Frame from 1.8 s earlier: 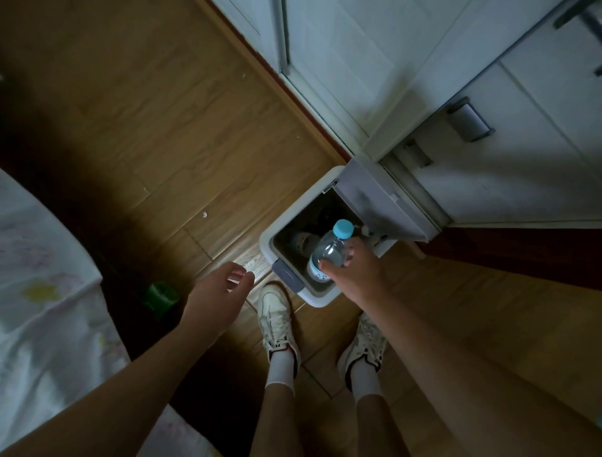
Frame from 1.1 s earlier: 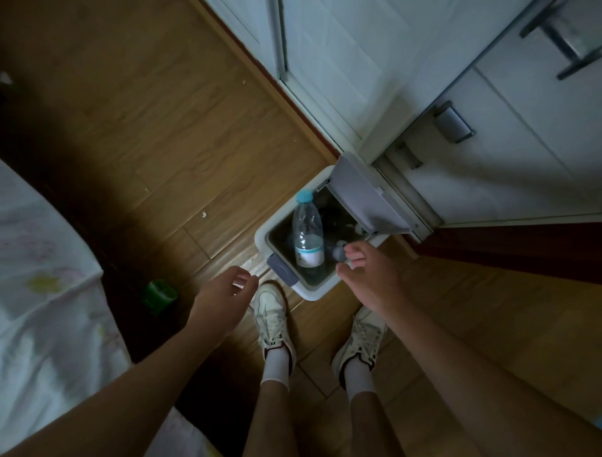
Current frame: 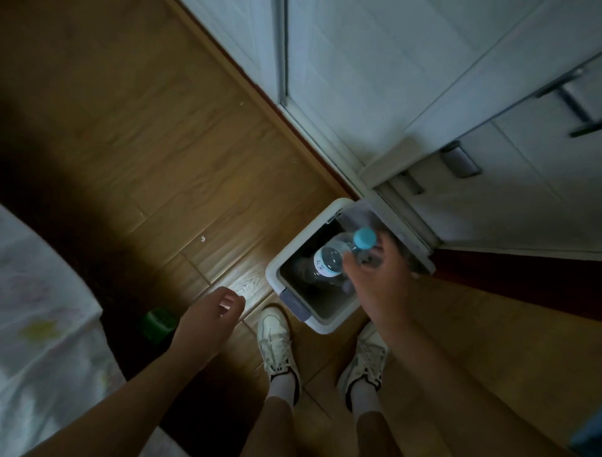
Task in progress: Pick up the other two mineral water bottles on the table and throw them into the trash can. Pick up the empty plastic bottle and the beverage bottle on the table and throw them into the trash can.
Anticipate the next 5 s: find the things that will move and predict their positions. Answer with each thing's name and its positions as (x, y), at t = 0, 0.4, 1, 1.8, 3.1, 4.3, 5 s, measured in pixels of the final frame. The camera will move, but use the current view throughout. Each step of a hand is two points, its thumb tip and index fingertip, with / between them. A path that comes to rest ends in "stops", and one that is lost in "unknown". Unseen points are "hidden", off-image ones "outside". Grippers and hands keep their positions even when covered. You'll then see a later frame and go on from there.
left hand: (243, 296)/(242, 302) (241, 294)/(240, 296) outside outside unknown
right hand: (345, 255)/(369, 231) (352, 279)/(356, 274) outside outside outside unknown

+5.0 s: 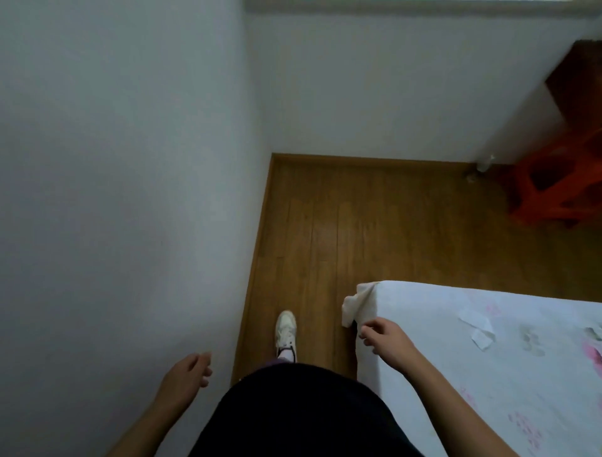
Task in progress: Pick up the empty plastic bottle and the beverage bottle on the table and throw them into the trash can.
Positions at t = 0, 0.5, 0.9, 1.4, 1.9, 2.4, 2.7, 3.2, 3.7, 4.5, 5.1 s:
left hand: (207, 358)/(211, 371) (257, 211)/(260, 221) (333, 141)/(330, 151) (384, 108)/(375, 118) (494, 95)/(481, 103) outside/(595, 121) outside/(601, 128) outside outside outside outside
right hand: (360, 328)/(358, 329) (390, 254)/(386, 256) (428, 221)/(422, 223) (483, 129)/(479, 134) (537, 175)/(534, 173) outside outside outside outside outside outside

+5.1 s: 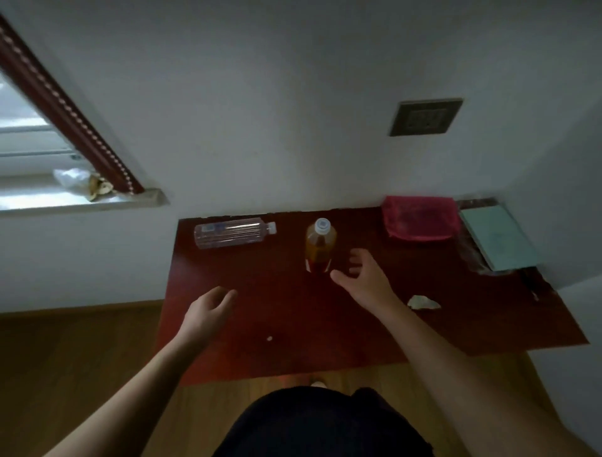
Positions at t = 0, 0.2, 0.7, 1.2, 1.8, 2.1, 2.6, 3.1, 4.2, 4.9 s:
amber beverage bottle: (320, 247) (321, 246) (332, 258) (385, 293) (361, 366) (286, 453) outside outside outside outside
clear white-capped plastic bottle: (233, 233) (233, 233) (239, 231) (265, 259) (246, 449) outside outside outside outside outside
left hand: (234, 292)/(235, 299) (216, 284)/(214, 299) (246, 236)/(233, 216) (280, 256)/(266, 252) (256, 445)/(232, 446) outside outside outside outside outside
right hand: (330, 274)/(348, 253) (309, 256)/(330, 230) (322, 259)/(332, 239) (378, 293)/(385, 272) (364, 383)/(345, 347) outside/(268, 449) outside outside outside outside

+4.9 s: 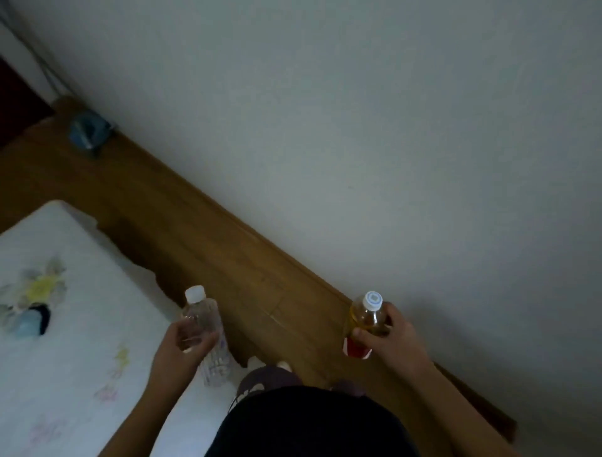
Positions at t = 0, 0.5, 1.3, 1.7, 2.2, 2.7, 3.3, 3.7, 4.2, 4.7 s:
amber beverage bottle: (364, 326) (268, 226) (150, 120) (92, 102) (63, 71) outside outside outside outside outside
clear white-capped plastic bottle: (207, 337) (140, 274) (68, 189) (24, 188) outside outside outside outside outside outside
left hand: (217, 336)/(200, 327) (150, 269)/(131, 268) (76, 180)/(56, 191) (32, 178)/(16, 192) outside outside outside outside outside outside
right hand: (351, 335)/(366, 310) (257, 233)/(265, 214) (132, 113)/(151, 121) (73, 93)/(94, 102) (49, 71)/(63, 69) outside outside outside outside outside

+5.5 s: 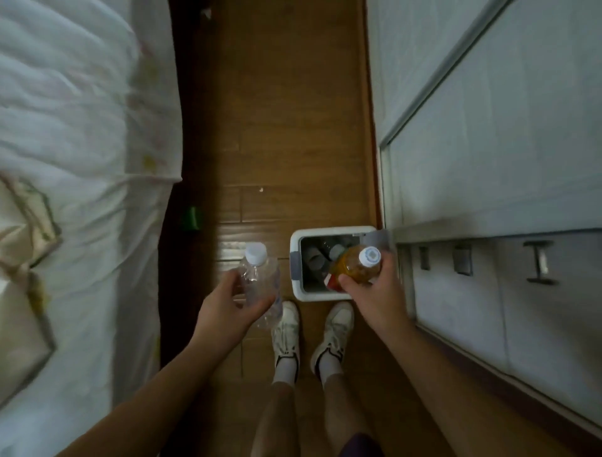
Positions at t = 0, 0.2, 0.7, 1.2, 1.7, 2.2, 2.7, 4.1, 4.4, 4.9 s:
amber beverage bottle: (353, 268) (335, 254) (331, 253) (331, 253) (321, 254) (325, 250) (320, 260) stops
clear white-capped plastic bottle: (262, 286) (278, 266) (302, 256) (328, 248) (282, 254) (274, 249) (283, 241) (340, 250) stops
gray trash can lid: (379, 247) (379, 247) (379, 247) (379, 247) (379, 247) (379, 247) (379, 247) (379, 247) (379, 247) (349, 259)
left hand: (274, 300)/(256, 274) (283, 289)/(269, 267) (295, 282)/(281, 255) (311, 265)/(296, 240) (274, 276)/(258, 254) (272, 275)/(257, 252) (281, 273)/(267, 250) (263, 294)/(260, 298) (266, 291)/(263, 293) (262, 287)/(259, 290)
right hand: (334, 277)/(367, 248) (326, 260)/(349, 240) (337, 278)/(345, 269) (333, 272)/(345, 263) (315, 265)/(330, 253) (324, 249)/(331, 236) (331, 272)/(330, 265) (345, 289)/(341, 286) (361, 284)/(357, 271) (335, 268)/(340, 251)

